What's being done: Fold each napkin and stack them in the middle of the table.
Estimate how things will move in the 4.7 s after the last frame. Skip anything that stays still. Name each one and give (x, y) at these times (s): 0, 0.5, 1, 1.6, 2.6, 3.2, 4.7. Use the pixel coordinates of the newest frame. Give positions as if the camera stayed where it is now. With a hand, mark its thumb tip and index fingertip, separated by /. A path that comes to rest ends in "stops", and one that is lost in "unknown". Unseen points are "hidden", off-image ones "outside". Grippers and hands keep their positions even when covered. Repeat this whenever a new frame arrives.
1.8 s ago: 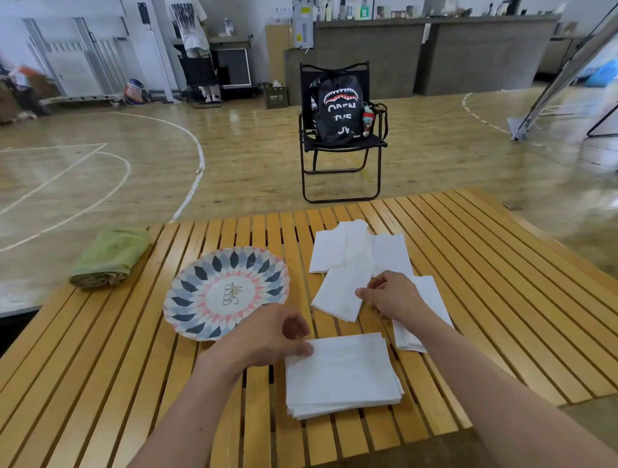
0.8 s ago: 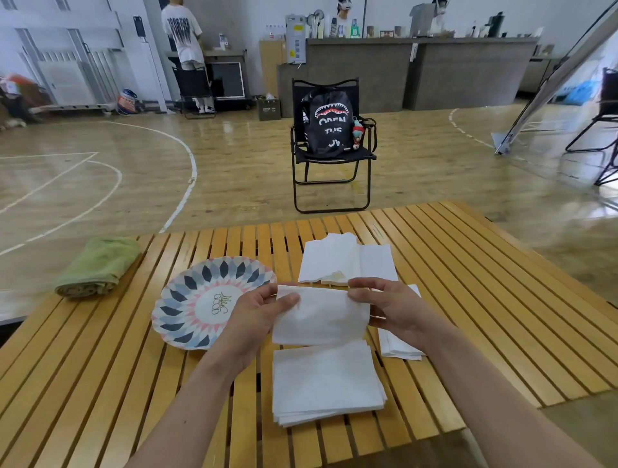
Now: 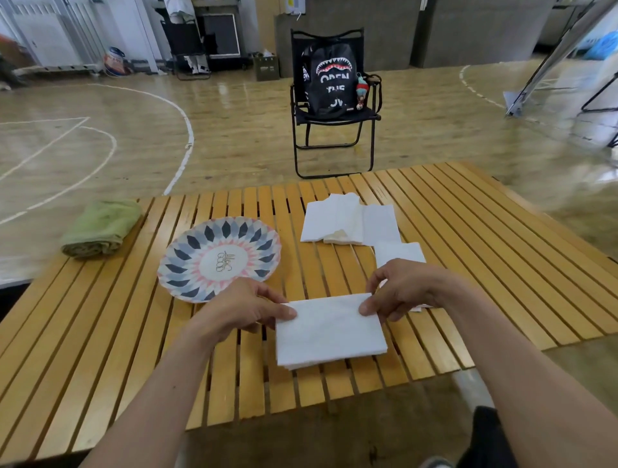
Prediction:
stack of white napkins: (331, 347) (330, 334) (326, 314) stops
white folded napkin: (329, 329) (329, 327) (326, 310) stops
thin white napkin: (380, 224) (380, 224) (380, 224) (380, 224) (380, 224) (368, 208) (332, 242)
left hand: (296, 314)/(287, 306) (294, 332)/(276, 329) (289, 294)/(271, 296) (326, 231)/(324, 222) (320, 232)/(315, 223) (304, 200)/(306, 191) (327, 214)/(319, 216)
right hand: (361, 312)/(366, 298) (367, 324)/(377, 312) (364, 278)/(375, 280) (338, 229)/(341, 218) (359, 228)/(366, 232) (352, 224)/(363, 218) (338, 219)/(342, 219)

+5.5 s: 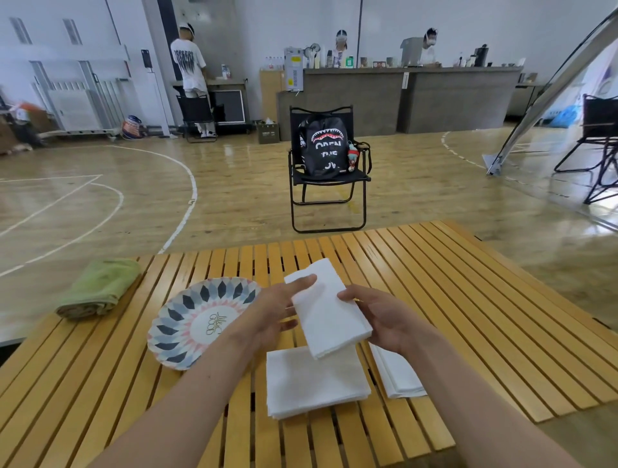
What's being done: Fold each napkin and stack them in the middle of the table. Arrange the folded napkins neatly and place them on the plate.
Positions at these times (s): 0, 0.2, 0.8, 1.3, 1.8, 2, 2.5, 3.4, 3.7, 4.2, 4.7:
white creased napkin bunch: (326, 307) (328, 312) (316, 361) (317, 369) (317, 369) (317, 369) (317, 369) hidden hidden hidden hidden
thin white napkin: (320, 307) (320, 307) (320, 307) (320, 307) (315, 301) (314, 304) (314, 290) (316, 368) (317, 366) hidden hidden
white layered folded napkin: (398, 370) (398, 370) (398, 370) (398, 370) (398, 370) (398, 370) (398, 370) (398, 370) (398, 370) (398, 354) (396, 357)
left hand: (317, 279)/(306, 287) (310, 290)/(302, 296) (282, 366)/(270, 367) (292, 343)/(271, 318) (313, 286)/(311, 270) (311, 291)/(311, 270) (301, 289)/(299, 279) (283, 376)/(264, 347) (334, 311)/(323, 299) (376, 334)/(367, 311) (393, 324)/(376, 313)
right hand: (338, 297)/(334, 298) (336, 298)/(333, 299) (339, 352)/(356, 328) (335, 337)/(354, 315) (330, 319)/(327, 305) (333, 306)/(328, 303) (352, 287)/(339, 289) (343, 354)/(365, 340) (416, 326)/(427, 333) (413, 357)/(428, 353) (414, 354)/(418, 343)

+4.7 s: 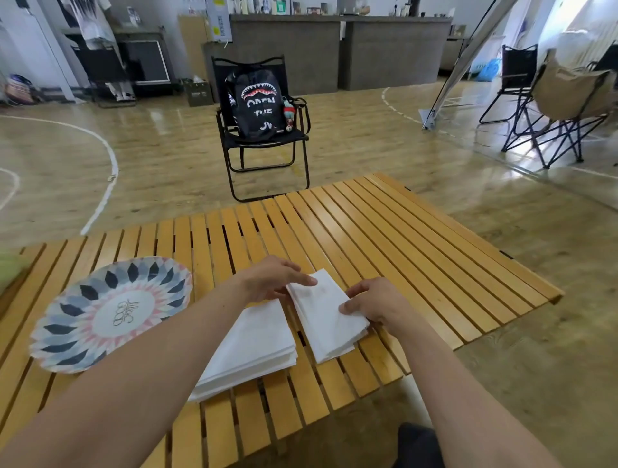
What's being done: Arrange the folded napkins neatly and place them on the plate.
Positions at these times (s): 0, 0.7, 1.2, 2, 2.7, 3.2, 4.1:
white layered folded napkin: (327, 315) (298, 284) (283, 286) (277, 286) (255, 275) (249, 273) (233, 342)
left hand: (319, 284)/(305, 274) (279, 255)/(281, 268) (258, 269)/(268, 281) (260, 279)/(258, 282) (243, 263)/(241, 267) (222, 267)/(224, 278) (190, 340)/(165, 342)
right hand: (341, 310)/(347, 298) (321, 266)/(321, 269) (308, 268)/(305, 276) (300, 274)/(304, 275) (297, 263)/(307, 282) (285, 275)/(283, 275) (262, 331)/(294, 315)

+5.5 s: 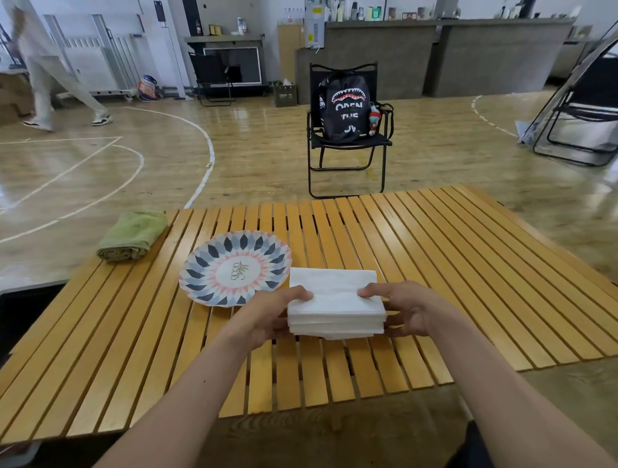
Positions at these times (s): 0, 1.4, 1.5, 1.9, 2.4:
stack of white napkins: (335, 303) (241, 237) (232, 242) (233, 258) (233, 259)
left hand: (312, 296)/(300, 298) (222, 236)/(219, 241) (215, 241)/(209, 244) (215, 260)/(198, 258) (187, 269)/(185, 269)
right hand: (356, 298)/(372, 296) (266, 228)/(278, 232) (255, 232)/(269, 236) (252, 250)/(274, 251) (286, 251)/(290, 253)

